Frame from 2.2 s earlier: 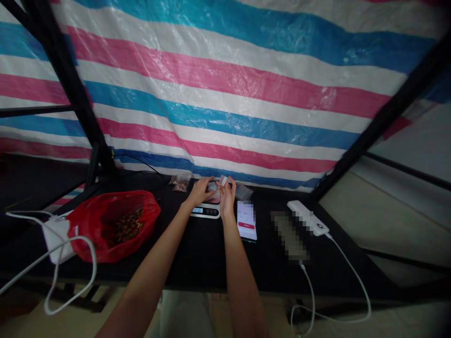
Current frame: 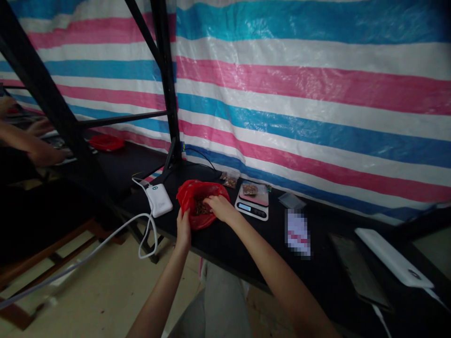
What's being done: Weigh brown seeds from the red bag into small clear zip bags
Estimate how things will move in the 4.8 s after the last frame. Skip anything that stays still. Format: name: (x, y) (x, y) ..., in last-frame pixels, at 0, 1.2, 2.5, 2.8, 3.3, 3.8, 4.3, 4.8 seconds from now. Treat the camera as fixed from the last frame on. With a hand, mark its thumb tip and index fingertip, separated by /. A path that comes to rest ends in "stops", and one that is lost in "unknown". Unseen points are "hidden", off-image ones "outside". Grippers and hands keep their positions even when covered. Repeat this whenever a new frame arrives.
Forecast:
small clear zip bag: (253, 191) (253, 191) (251, 187) (251, 188) (251, 194) (251, 195) (258, 196) (263, 198)
small clear plastic scoop cup: (206, 203) (256, 185) hidden hidden hidden hidden hidden hidden
left hand: (188, 208)/(189, 201) (222, 213)/(227, 203) (255, 190)/(252, 178) (255, 195)/(249, 175) (253, 188)/(251, 191) (255, 190)/(252, 189) (261, 201)/(259, 196) (261, 199)/(262, 195)
right hand: (211, 208)/(204, 204) (257, 188)/(260, 179) (256, 188)/(255, 182) (260, 190)/(257, 193) (264, 191)/(263, 190) (261, 192)/(260, 189) (266, 191)/(266, 186) (271, 190)/(272, 189)

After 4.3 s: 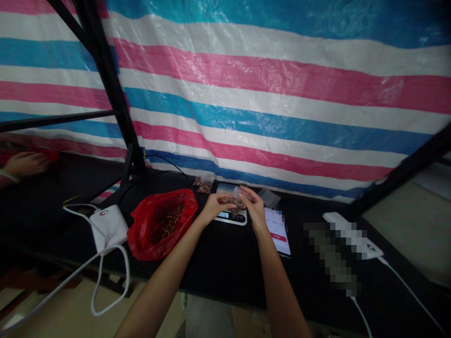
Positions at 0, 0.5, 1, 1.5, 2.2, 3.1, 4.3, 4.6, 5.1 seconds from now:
left hand: (237, 207)/(235, 200) (237, 205)/(238, 199) (234, 197)/(237, 196) (232, 197)/(233, 197) (227, 192)/(226, 192) (223, 191)/(222, 191) (225, 192)/(226, 192) (226, 193)/(226, 193) (229, 195)/(229, 194)
right hand: (241, 194)/(241, 188) (247, 193)/(248, 191) (251, 192)/(252, 187) (238, 196)/(239, 191) (241, 194)/(240, 196) stops

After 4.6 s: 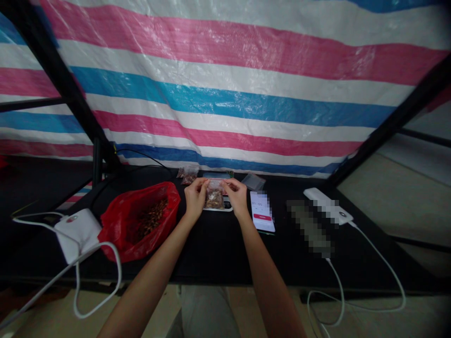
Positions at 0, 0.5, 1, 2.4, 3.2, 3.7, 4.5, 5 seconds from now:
small clear zip bag: (215, 193) (218, 195) (217, 196) (219, 198) (217, 198) (226, 189) (209, 175) (187, 177)
left hand: (208, 182)/(209, 181) (212, 183)/(212, 182) (212, 183)/(212, 183) (214, 186)/(215, 184) (212, 183)/(213, 185) (218, 188)/(221, 183) (209, 180)/(206, 175) (185, 182)/(182, 175)
right hand: (222, 182)/(220, 184) (221, 182)/(220, 183) (221, 183)/(219, 184) (219, 184)/(217, 184) (221, 182)/(219, 184) (240, 178)/(233, 181) (249, 174)/(243, 172) (249, 187)/(248, 184)

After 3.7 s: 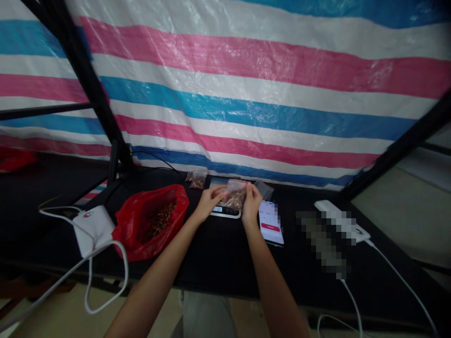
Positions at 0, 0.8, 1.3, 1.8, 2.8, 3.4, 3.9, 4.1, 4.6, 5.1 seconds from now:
small clear zip bag: (235, 195) (219, 180) (197, 180) stops
small clear zip bag: hidden hidden (258, 187) (258, 187) (226, 184) (221, 188) (220, 186) (219, 187) (218, 187) (225, 194)
left hand: (227, 194)/(229, 189) (218, 186)/(215, 180) (194, 186)/(191, 178) (198, 186)/(201, 184) (217, 189)/(218, 189) (223, 194)/(220, 198) (223, 195)/(224, 198) (219, 193)/(218, 198) (221, 196)/(221, 199) (232, 211)/(234, 188)
right hand: (249, 185)/(242, 187) (259, 182)/(252, 179) (258, 194)/(256, 191) (258, 195)/(255, 196) (238, 184)/(238, 184) (223, 192)/(221, 189) (225, 191)/(223, 192) (225, 192)/(225, 195) (225, 193)/(225, 192) (231, 194)/(229, 193)

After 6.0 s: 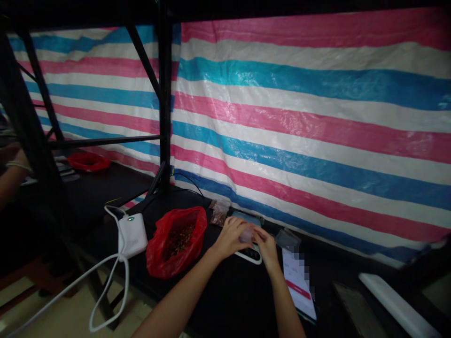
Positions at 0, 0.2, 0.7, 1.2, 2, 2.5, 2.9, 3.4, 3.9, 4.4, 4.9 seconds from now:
small clear zip bag: (246, 234) (240, 226) (240, 223) (243, 226) (244, 224) (251, 229) (240, 230) (240, 230) (240, 230) (240, 230) (253, 227)
small clear plastic scoop cup: (286, 240) (273, 241) (273, 240) (260, 223) (246, 219) (274, 236) (184, 228) (181, 229) (176, 238) (248, 219) (275, 223)
left hand: (254, 249)/(253, 226) (249, 237)/(245, 217) (245, 230)/(242, 213) (250, 235)/(247, 219) (248, 230)/(244, 216) (261, 228)/(252, 206) (149, 279)/(118, 275) (167, 255)/(163, 246) (160, 250)/(159, 240) (237, 246)/(234, 225) (264, 235)/(263, 221)
right hand: (255, 231)/(251, 228) (275, 238)/(272, 225) (272, 241)/(276, 234) (259, 227)/(260, 216) (252, 222)/(241, 214) (272, 237)/(273, 225) (191, 229)/(186, 222) (185, 229)/(182, 229) (177, 247)/(174, 235) (247, 224)/(251, 211) (277, 227)/(278, 219)

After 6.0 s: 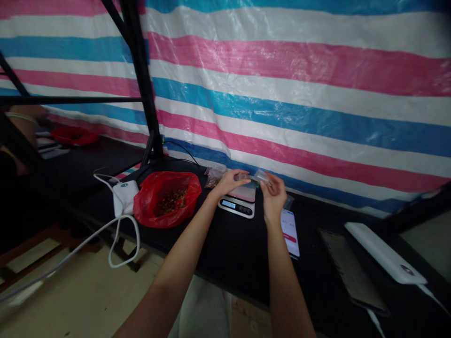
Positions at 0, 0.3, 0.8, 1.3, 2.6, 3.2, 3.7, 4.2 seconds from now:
small clear plastic scoop cup: (261, 177) (262, 179) (211, 184) (179, 191) (190, 185) (270, 178) (264, 180) (254, 177)
left hand: (253, 182)/(251, 175) (259, 189)/(254, 178) (132, 210)/(136, 203) (151, 212)/(150, 218) (152, 206)/(151, 199) (250, 197)/(254, 179) (253, 191)/(254, 175) (248, 184)/(248, 172)
right hand: (262, 182)/(269, 176) (263, 184)/(270, 185) (216, 188)/(213, 176) (187, 192)/(173, 186) (185, 193)/(191, 178) (271, 183)/(276, 176) (270, 183)/(271, 180) (258, 180)/(259, 172)

